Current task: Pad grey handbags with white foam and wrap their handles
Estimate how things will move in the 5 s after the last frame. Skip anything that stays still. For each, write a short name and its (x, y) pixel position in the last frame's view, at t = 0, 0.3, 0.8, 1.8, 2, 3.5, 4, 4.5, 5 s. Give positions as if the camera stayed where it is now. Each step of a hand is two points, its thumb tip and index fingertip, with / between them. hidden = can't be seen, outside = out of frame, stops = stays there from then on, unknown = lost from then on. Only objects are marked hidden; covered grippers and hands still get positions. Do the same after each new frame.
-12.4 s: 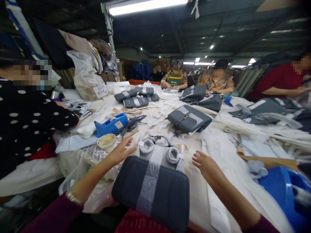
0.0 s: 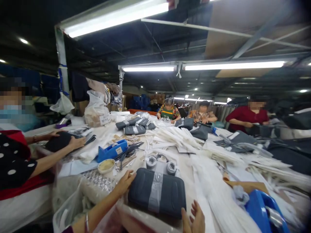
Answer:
grey handbag with wrapped handles: (157, 190) (156, 190) (151, 195) (160, 196) (162, 198) (156, 202) (152, 198) (152, 197) (151, 200)
white foam pad: hidden hidden hidden (167, 147) (167, 147) (185, 164) (214, 186) (195, 203) (193, 195)
left hand: (136, 172)/(136, 173) (149, 173)/(146, 170) (190, 176)/(192, 179) (183, 182)/(178, 180) (183, 183)/(177, 180) (183, 178)/(179, 178) (185, 172)/(183, 177) (185, 172)/(183, 176) (186, 174)/(188, 176)
right hand: (188, 206)/(193, 199) (184, 197)/(189, 192) (190, 200)/(192, 194) unknown

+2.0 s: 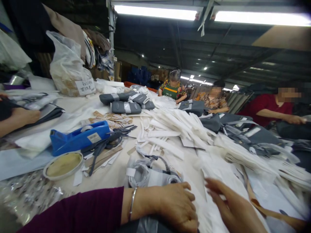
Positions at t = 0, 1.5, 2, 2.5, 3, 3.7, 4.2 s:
grey handbag with wrapped handles: (148, 225) outside outside outside outside outside outside
white foam pad: (165, 148) (193, 181) outside outside outside (204, 229) hidden
left hand: outside/(183, 224) (196, 226)/(187, 221) (203, 218)/(196, 222) (204, 220)/(197, 222) (204, 221)/(203, 219) (206, 229)/(203, 227) (205, 230)/(201, 225)
right hand: (203, 190)/(199, 179) (198, 172)/(187, 170) (230, 215)/(232, 215) (194, 221)/(199, 228) outside/(194, 218) outside (202, 231)/outside

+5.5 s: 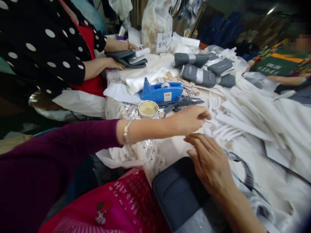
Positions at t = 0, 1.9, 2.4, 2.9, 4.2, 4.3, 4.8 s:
grey handbag with wrapped handles: (194, 204) (219, 177) (212, 172) (205, 166) (194, 196) (193, 194) (189, 188)
white foam pad: (243, 127) (243, 127) (222, 117) (194, 101) (164, 173) (165, 168) (175, 162)
left hand: (201, 128)/(211, 128) (189, 132)/(191, 135) unknown
right hand: (193, 153)/(188, 150) (175, 152)/(178, 158) unknown

